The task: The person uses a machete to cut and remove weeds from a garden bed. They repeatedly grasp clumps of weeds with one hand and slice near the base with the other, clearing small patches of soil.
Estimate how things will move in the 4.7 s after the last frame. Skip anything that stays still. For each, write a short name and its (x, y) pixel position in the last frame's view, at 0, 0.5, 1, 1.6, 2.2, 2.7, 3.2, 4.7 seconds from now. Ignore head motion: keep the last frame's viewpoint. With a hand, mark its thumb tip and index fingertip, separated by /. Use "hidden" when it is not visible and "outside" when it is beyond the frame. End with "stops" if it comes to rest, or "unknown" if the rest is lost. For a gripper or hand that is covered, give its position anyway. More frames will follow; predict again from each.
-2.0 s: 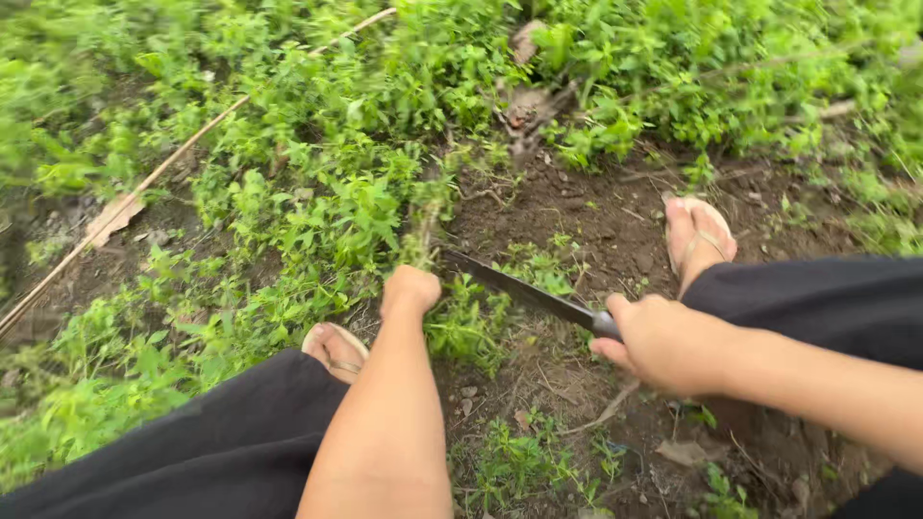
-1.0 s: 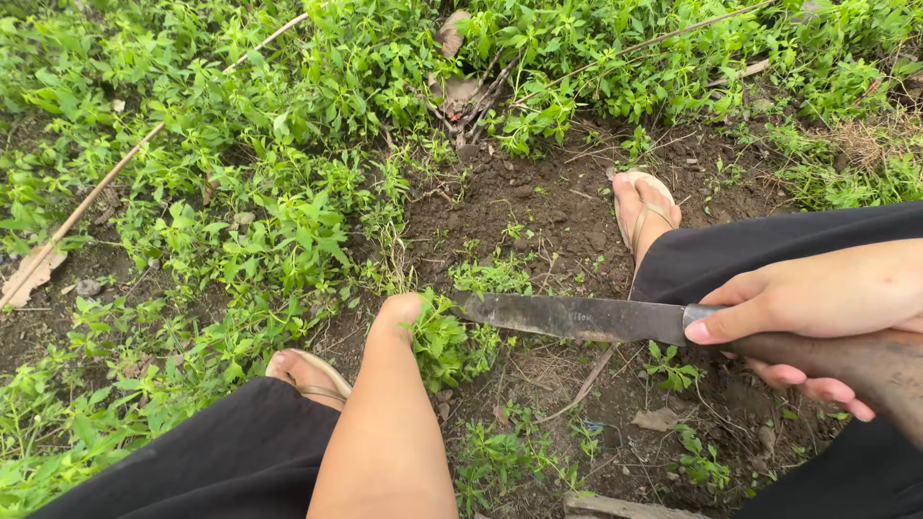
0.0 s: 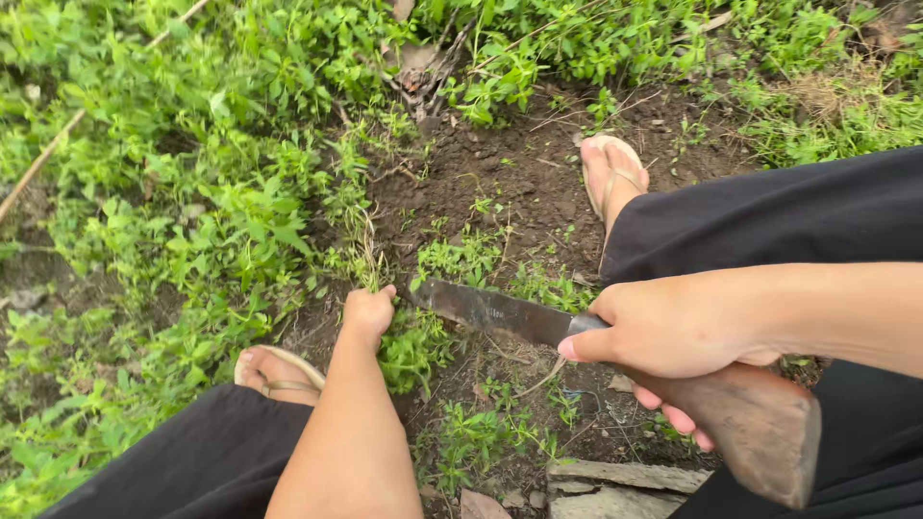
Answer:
machete with wooden handle: (565, 330) (600, 307) (575, 329) (581, 296) (489, 276) (436, 305) (426, 288) (403, 228)
bunch of green weeds: (397, 320) (393, 320) (387, 319) (265, 263) (263, 233) (279, 225) (295, 248) (298, 158)
left hand: (394, 290)/(384, 300) (392, 290)/(377, 302) (391, 291)/(382, 306) (298, 264)/(288, 278) (305, 245)/(290, 236) (299, 254)/(291, 247) (296, 249)/(291, 255) (310, 170)/(299, 169)
right hand: (578, 345)/(606, 356) (618, 318)/(652, 324) (571, 344)/(603, 353) (600, 317)/(629, 314) (493, 273)/(529, 295) (437, 324)/(476, 333) (424, 292)/(474, 329) (409, 226)/(432, 257)

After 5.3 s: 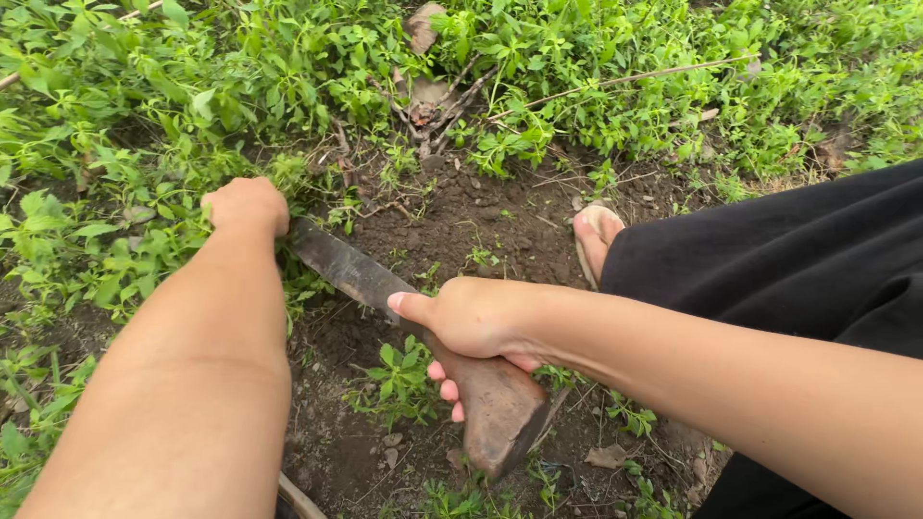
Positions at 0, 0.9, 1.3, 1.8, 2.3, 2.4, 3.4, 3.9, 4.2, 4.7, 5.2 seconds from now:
machete with wooden handle: (397, 298) (504, 325) (477, 309) (427, 320) (405, 310) (422, 309) (422, 331) (437, 324) (447, 305) (478, 301) (443, 317)
bunch of green weeds: (267, 180) (225, 183) (306, 161) (287, 175) (289, 170) (289, 163) (302, 160) (314, 159) (310, 165) (308, 182) (304, 184)
left hand: (272, 228)/(261, 211) (244, 164)/(176, 150) (314, 189)/(295, 169) (296, 219)/(288, 205) (297, 210)/(287, 196) (296, 206)/(287, 195) (317, 197)/(311, 183) (313, 195)/(310, 186) (310, 202)/(308, 188) (315, 197)/(297, 189) (299, 187)/(280, 183)
right hand: (392, 300)/(428, 357) (503, 333)/(537, 350) (483, 307)/(508, 345) (441, 325)/(461, 368) (412, 325)/(442, 338) (418, 326)/(451, 319) (428, 341)/(440, 368) (436, 337)/(461, 372) (451, 331)/(479, 315) (490, 296)/(512, 349) (441, 333)/(471, 348)

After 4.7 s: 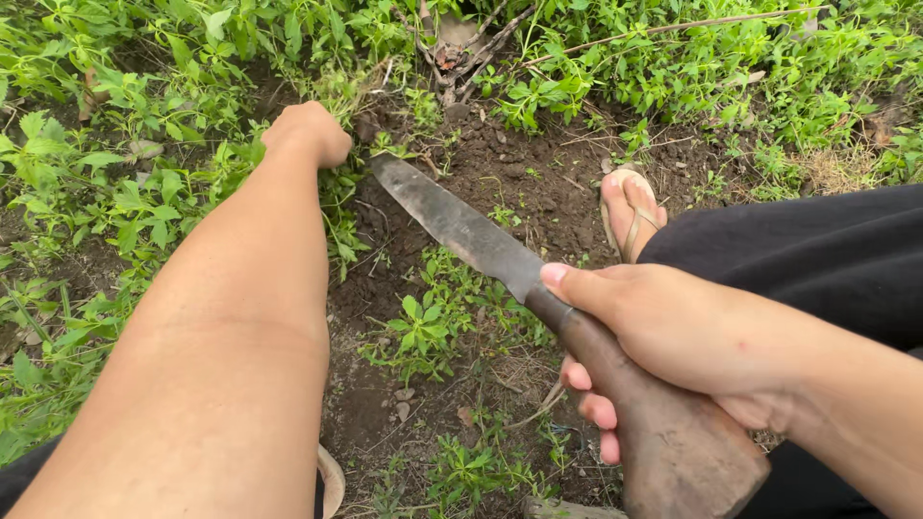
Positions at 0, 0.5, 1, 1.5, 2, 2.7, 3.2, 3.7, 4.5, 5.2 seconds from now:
machete with wooden handle: (525, 274) (474, 287) (531, 249) (591, 287) (519, 326) (582, 325) (571, 311) (542, 311) (555, 280) (538, 309)
bunch of green weeds: (329, 130) (325, 132) (253, 162) (313, 150) (321, 173) (314, 151) (368, 148) (363, 149) (379, 118) (364, 146)
left hand: (336, 146)/(317, 137) (320, 134)/(299, 128) (274, 111)/(212, 130) (318, 176)/(305, 164) (341, 179)/(310, 169) (314, 117)/(287, 132) (389, 182)/(350, 157) (367, 176)/(343, 152) (391, 140)/(378, 135) (362, 140)/(343, 136)
right hand: (540, 270)/(558, 330) (472, 304)/(500, 322) (543, 265)/(583, 266) (599, 289)/(623, 320) (518, 347)/(553, 346) (581, 322)/(602, 361) (582, 319)/(623, 381) (539, 336)/(571, 332) (566, 288)/(582, 336) (541, 344)/(566, 330)

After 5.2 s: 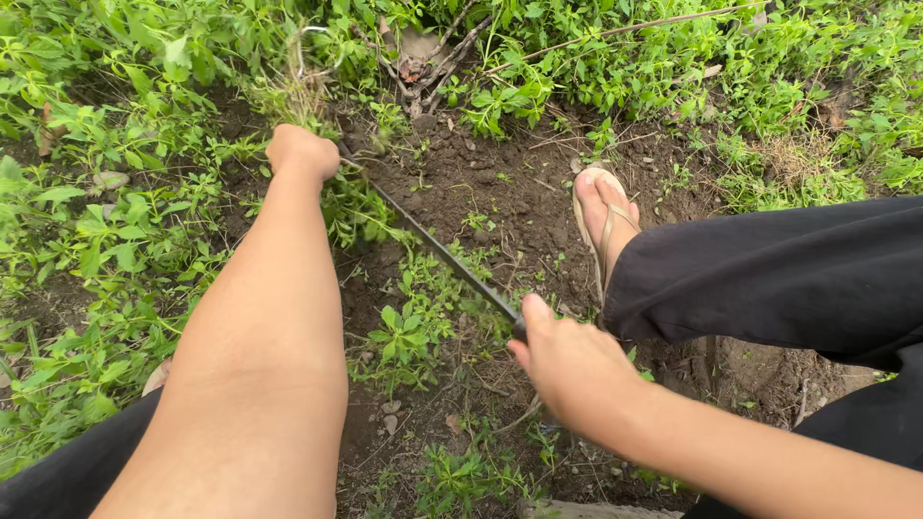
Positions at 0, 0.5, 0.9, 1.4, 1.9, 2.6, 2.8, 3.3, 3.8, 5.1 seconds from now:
machete with wooden handle: (505, 310) (574, 294) (577, 262) (575, 225) (505, 238) (563, 260) (566, 257) (555, 253) (497, 238) (592, 282)
bunch of green weeds: (329, 159) (302, 175) (354, 117) (368, 108) (372, 98) (300, 120) (345, 105) (352, 101) (352, 86) (279, 239)
forked dry branch: (417, 76) (417, 76) (417, 76) (417, 76) (417, 76) (417, 76) (417, 76) (417, 76) (417, 76) (416, 172)
left hand: (326, 153)/(306, 150) (316, 167)/(298, 166) (380, 100)/(345, 103) (383, 118)/(387, 118) (382, 121)/(382, 107) (319, 68)/(266, 75) (371, 102)/(328, 86) (367, 109)/(370, 106) (364, 101)/(352, 89) (291, 233)/(255, 227)
right hand: (510, 345)/(534, 329) (577, 309)/(609, 336) (593, 268)/(615, 309) (598, 207)/(610, 266) (522, 232)/(524, 282) (570, 285)/(605, 302) (563, 262)/(588, 296) (563, 255)/(580, 301) (498, 249)/(520, 273) (597, 306)/(608, 316)

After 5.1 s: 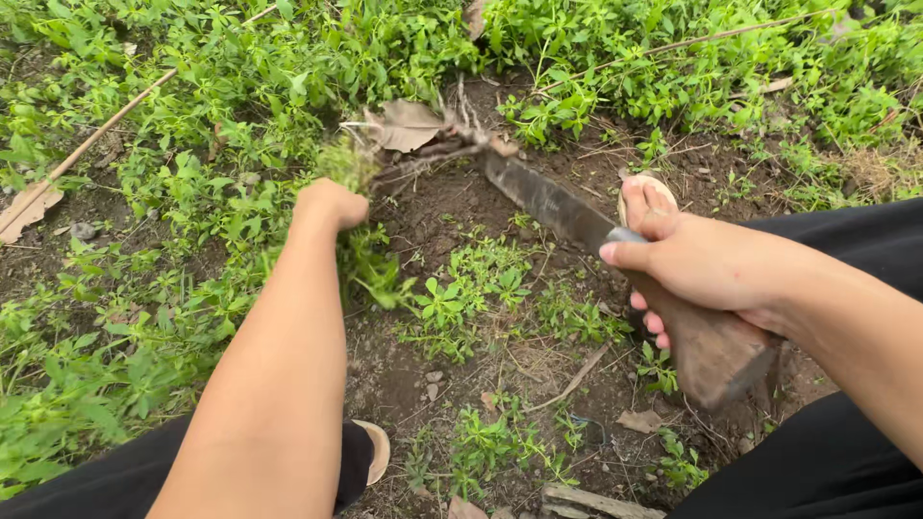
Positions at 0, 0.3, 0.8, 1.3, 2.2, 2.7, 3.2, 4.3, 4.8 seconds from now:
machete with wooden handle: (598, 234) (620, 303) (501, 299) (517, 355) (521, 297) (514, 318) (483, 347) (443, 305) (384, 306)
bunch of green weeds: (353, 216) (337, 220) (334, 228) (321, 266) (287, 212) (331, 263) (331, 262) (264, 255) (250, 243)
forked dry branch: (454, 141) (402, 184) stops
left hand: (362, 211)/(336, 207) (350, 242)/(342, 233) (345, 235)/(324, 223) (329, 252)/(307, 249) (317, 235)/(298, 228) (337, 259)/(324, 259) (335, 272)/(324, 270) (287, 263)/(270, 262) (266, 262)/(262, 258)
right hand: (601, 252)/(614, 265) (629, 310)/(660, 332) (506, 300)/(539, 331) (517, 379)/(547, 358) (523, 300)/(562, 319) (527, 324)/(548, 341) (488, 370)/(519, 381) (453, 333)/(483, 335) (381, 311)/(407, 337)

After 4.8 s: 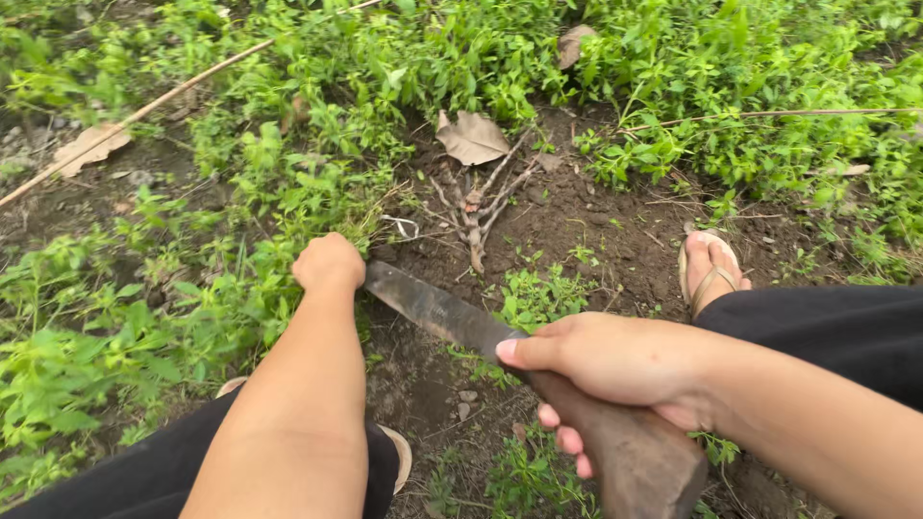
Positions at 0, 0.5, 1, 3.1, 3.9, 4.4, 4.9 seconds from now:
machete with wooden handle: (493, 339) (493, 336) (473, 351) (687, 376) (594, 364) (537, 344) (531, 337)
bunch of green weeds: (329, 238) (328, 231) (340, 237) (402, 242) (361, 249) (363, 229) (363, 220)
left hand: (340, 259)/(335, 254) (348, 255)/(339, 248) (355, 266)/(345, 254) (428, 203)/(403, 205) (370, 231)/(338, 238) (368, 236)/(353, 227) (370, 233)/(354, 228)
right hand: (495, 345)/(509, 374) (498, 349)/(530, 387) (465, 370)/(491, 392) (704, 415)/(700, 408) (600, 384)/(603, 398) (537, 354)/(553, 378) (528, 353)/(540, 373)

